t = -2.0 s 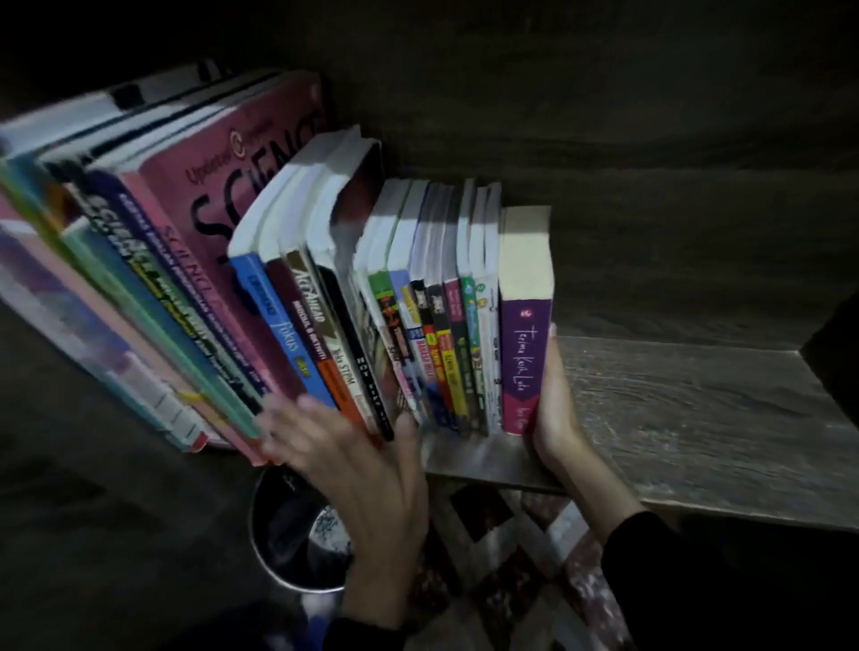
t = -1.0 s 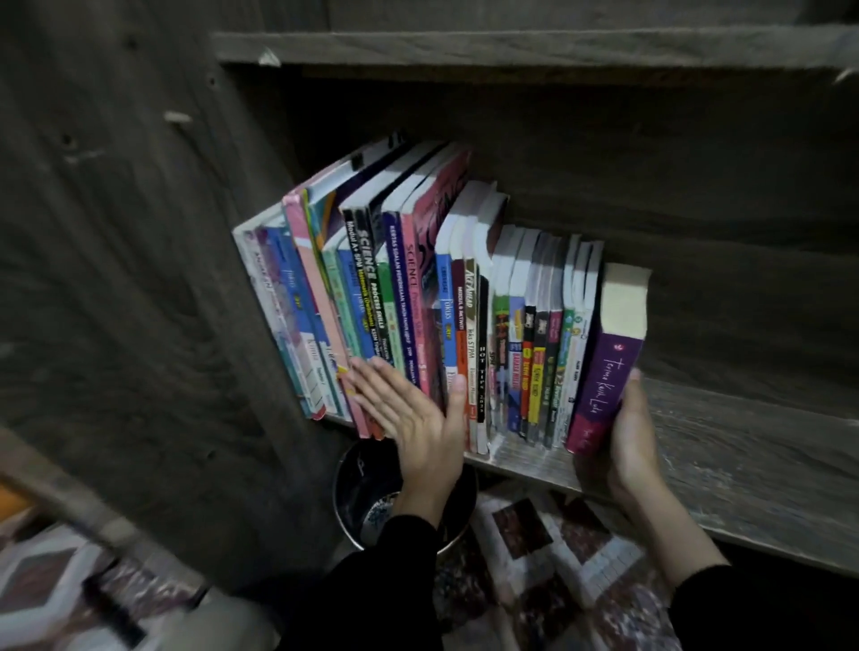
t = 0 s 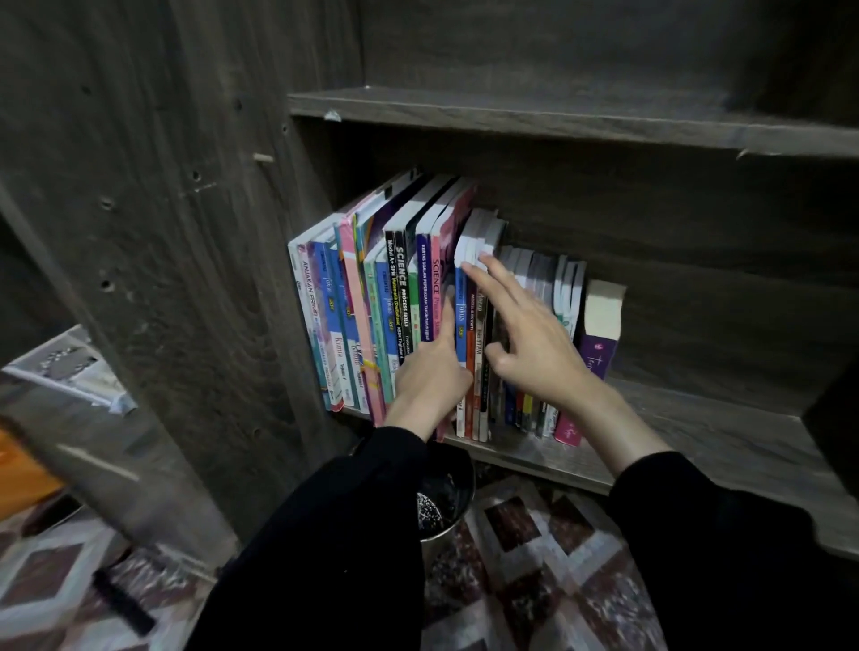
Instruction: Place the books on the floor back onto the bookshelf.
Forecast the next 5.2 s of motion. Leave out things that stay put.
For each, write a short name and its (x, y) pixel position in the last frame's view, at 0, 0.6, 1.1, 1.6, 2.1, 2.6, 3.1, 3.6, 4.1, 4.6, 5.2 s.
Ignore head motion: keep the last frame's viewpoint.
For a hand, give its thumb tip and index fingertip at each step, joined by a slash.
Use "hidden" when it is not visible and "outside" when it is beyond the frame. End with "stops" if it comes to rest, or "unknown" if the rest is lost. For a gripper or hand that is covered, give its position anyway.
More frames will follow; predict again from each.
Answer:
thick purple novel: (597, 352) (597, 352) (597, 352) (597, 352) (590, 378) (577, 360) stops
thin grey SPM book: hidden (445, 325) (447, 326) (455, 349) (454, 419) (675, 409) (625, 356) (612, 353) (629, 350) (595, 360) (595, 360)
left hand: (459, 360)/(443, 280) (456, 409)/(440, 320) (459, 376)/(440, 319) (458, 400)/(440, 336) (454, 417)/(451, 347) (654, 365)/(657, 305) (627, 362)/(623, 303) (616, 371)/(599, 289) (609, 358)/(613, 300) (571, 368)/(580, 333) (422, 406)/(423, 387)
right hand: (493, 346)/(463, 260) (499, 346)/(457, 263) (497, 345)/(458, 264) (636, 314)/(686, 295) (572, 332)/(589, 304) (694, 354)/(676, 349) (609, 371)/(600, 362) (604, 362)/(603, 357) (629, 366)/(631, 363) (620, 342)/(632, 313) (496, 345)/(499, 294)

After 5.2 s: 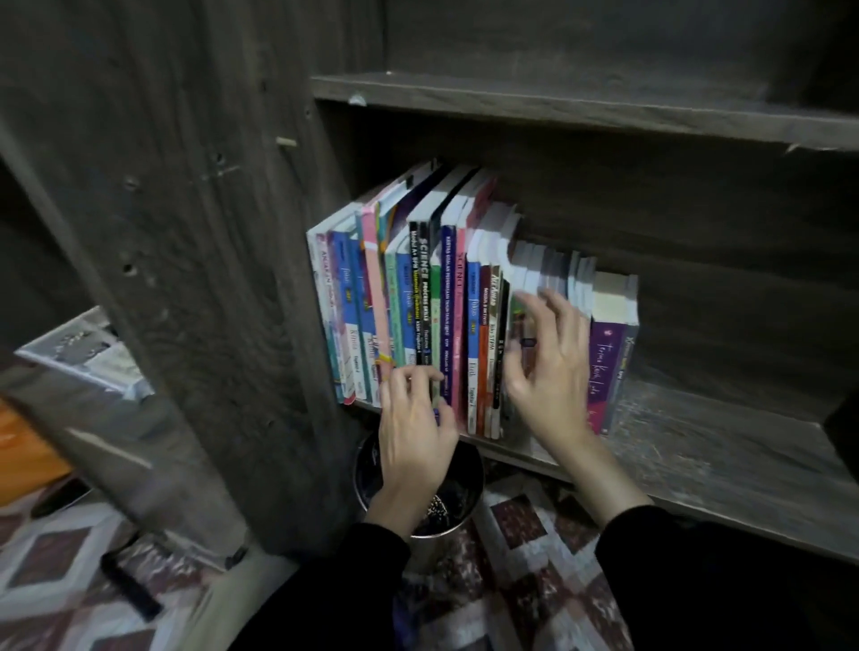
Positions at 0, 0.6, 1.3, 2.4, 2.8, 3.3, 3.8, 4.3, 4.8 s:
blue Fokus Biologi book: (407, 322) (407, 322) (407, 322) (407, 322) (407, 322) (406, 367) (407, 305) (396, 322) (386, 342)
mint green book: (395, 322) (395, 322) (395, 322) (395, 322) (395, 322) (388, 316) (380, 310) (372, 303) (352, 341)
black Hot Tips book: (501, 352) (501, 352) (505, 360) (492, 389) stops
left hand: (437, 402)/(439, 383) (457, 363)/(462, 346) (470, 379)/(469, 323) (504, 406)/(405, 345) (492, 413)/(411, 347) (403, 302)/(400, 227) (397, 323)/(397, 253) (410, 317)/(389, 254) (409, 360)/(358, 283)
right hand: (516, 342)/(521, 290) (466, 300)/(472, 245) (487, 303)/(484, 245) (472, 332)/(490, 223) (464, 329)/(485, 227) (438, 295)/(431, 212) (438, 296)/(433, 209) (440, 302)/(431, 211) (440, 304)/(433, 211)

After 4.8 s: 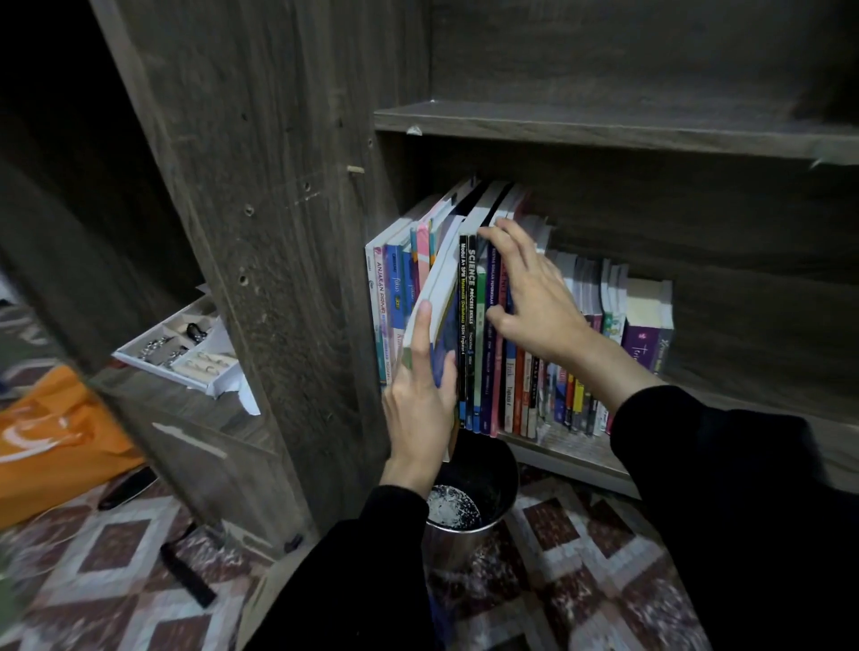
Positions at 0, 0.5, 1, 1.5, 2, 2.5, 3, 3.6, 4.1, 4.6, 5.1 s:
blue Fokus Biologi book: (440, 342) (450, 443) (506, 503) (520, 488) (555, 474) (580, 383) (591, 349) (535, 341) (549, 321) (586, 307) (533, 332)
mint green book: (409, 342) (416, 493) (454, 552) (467, 524) (502, 499) (532, 408) (485, 344) (438, 338) (503, 331) (558, 303) (517, 330)
bunch of small colourful paperbacks: (574, 383) (574, 383) (574, 383) (579, 374) (598, 370) (621, 376) (629, 374) (638, 373) (656, 369) (646, 367) (627, 363)
left hand: (460, 359)/(422, 289) (449, 364)/(435, 298) (510, 397)/(512, 334) (527, 390)/(536, 324) (560, 373)/(571, 308) (602, 278)/(609, 212) (624, 250)/(623, 151) (547, 244)/(541, 163) (555, 222)/(557, 173) (594, 287)/(591, 244) (563, 397)/(516, 362)
right hand: (487, 308)/(482, 225) (505, 288)/(489, 217) (530, 330)/(514, 250) (537, 333)/(529, 270) (559, 327)/(557, 288) (589, 333)/(593, 300) (612, 335)/(610, 295) (600, 338)/(603, 302) (622, 343)/(626, 313) (589, 326)/(590, 293) (557, 322)/(549, 288)

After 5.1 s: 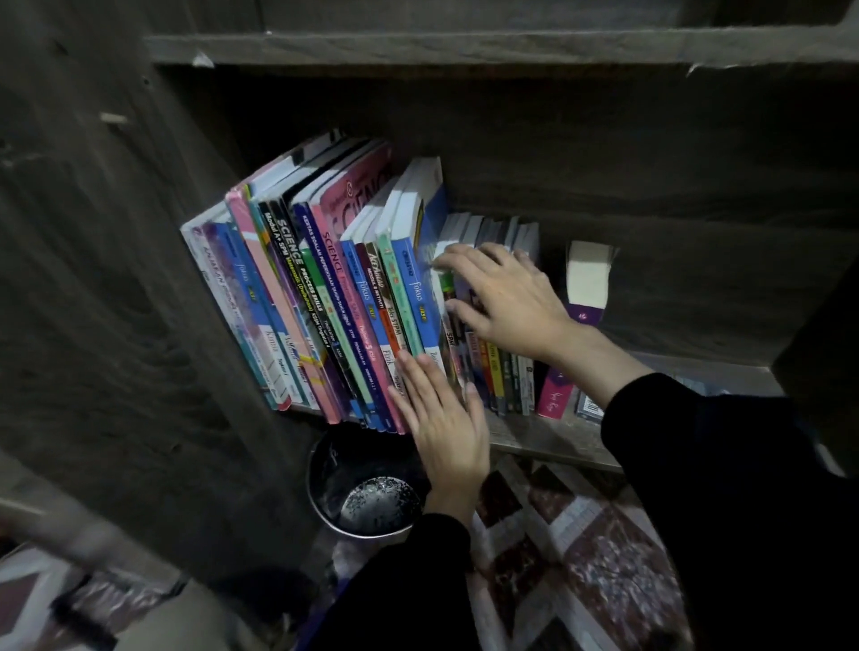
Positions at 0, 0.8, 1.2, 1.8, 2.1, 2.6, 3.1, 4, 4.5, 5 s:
thick purple novel: (577, 322) (549, 340) (551, 341) (559, 312) (559, 312) (575, 342) (546, 339) (554, 367) stops
blue Fokus Biologi book: (423, 311) (425, 325) (446, 311) (440, 341) (448, 340) (427, 338) stops
mint green book: (404, 311) (408, 328) (430, 313) (424, 338) (424, 336) (395, 340) stops
black Hot Tips book: (389, 302) (389, 302) (389, 302) (389, 302) (389, 302) (389, 302) (389, 302) (371, 248) (369, 261) (367, 320)
bunch of small colourful paperbacks: (494, 346) (472, 358) stops
left hand: (464, 381)/(404, 349) (484, 389)/(400, 368) (508, 363)/(411, 360) (436, 383)/(425, 362) (427, 385)/(424, 367) (422, 387)/(422, 389) (424, 387)/(418, 380) (397, 317)/(370, 233) (401, 324)/(378, 248) (403, 342)/(356, 297)
right hand: (445, 298)/(433, 259) (557, 261)/(565, 255) (560, 247)/(579, 235) (396, 313)/(392, 226) (405, 303)/(409, 224) (594, 268)/(664, 243) (547, 263)/(562, 263) (401, 302)/(387, 235) (400, 301)/(386, 231) (407, 310)/(386, 226)

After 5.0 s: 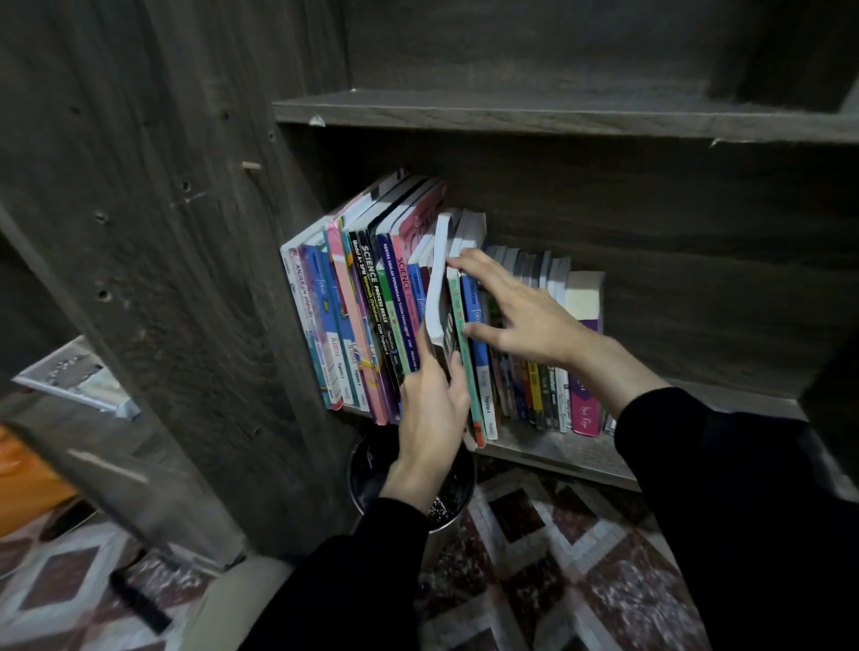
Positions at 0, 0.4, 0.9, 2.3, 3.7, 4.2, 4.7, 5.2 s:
thick purple novel: (584, 376) (584, 376) (584, 376) (584, 376) (584, 376) (587, 359) (585, 360) (604, 355)
black Hot Tips book: (440, 329) (432, 413) (454, 432) (460, 306) (472, 348) (474, 337) (474, 340) (489, 369)
bunch of small colourful paperbacks: (532, 376) (532, 376) (536, 373) (571, 362) (534, 350) stops
left hand: (457, 352)/(417, 311) (418, 330)/(390, 295) (423, 324)/(414, 304) (428, 208)/(423, 180) (514, 394)/(462, 366) (508, 406)/(473, 369) (503, 425)/(479, 383) (479, 388)/(453, 347)
right hand: (461, 324)/(448, 253) (455, 325)/(449, 249) (485, 333)/(474, 278) (527, 342)/(523, 286) (510, 330)/(501, 279) (610, 374)/(618, 363) (598, 363)/(613, 356) (455, 301)/(445, 243)

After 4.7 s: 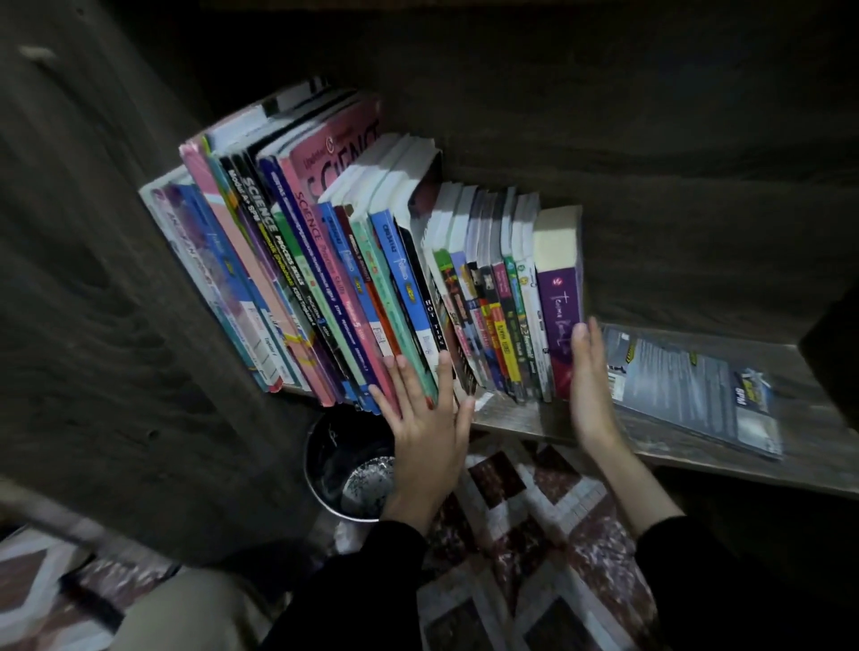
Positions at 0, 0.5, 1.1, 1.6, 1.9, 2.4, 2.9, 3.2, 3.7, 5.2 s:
thick purple novel: (560, 315) (584, 309) stops
blue Fokus Biologi book: (407, 290) (407, 290) (441, 298) (440, 307) (432, 308) (403, 295) (403, 295) (403, 295) (403, 295) (387, 285)
mint green book: (385, 295) (396, 301) (416, 290) (430, 287) (408, 294) (390, 309) (403, 302) (406, 300) (422, 296) (383, 292)
black Hot Tips book: (428, 298) (441, 335) (464, 330) (459, 334) (455, 339) (432, 300) (432, 300) (432, 300) (432, 300) (413, 296)
left hand: (468, 396)/(435, 350) (430, 358)/(395, 309) (432, 345)/(400, 299) (431, 351)/(402, 302) (432, 348)/(398, 318) (426, 382)/(400, 416) (386, 379)/(384, 379) (406, 393)/(386, 364) (425, 369)/(402, 365) (422, 366)/(303, 357)
right hand: (576, 318)/(595, 308) (389, 249)/(369, 170) (437, 250)/(435, 190) (432, 251)/(427, 189) (423, 249)/(415, 187) (447, 340)/(447, 286) (419, 404)/(430, 397) (430, 398)/(434, 396) (447, 398)/(461, 386) (513, 345)/(623, 317)

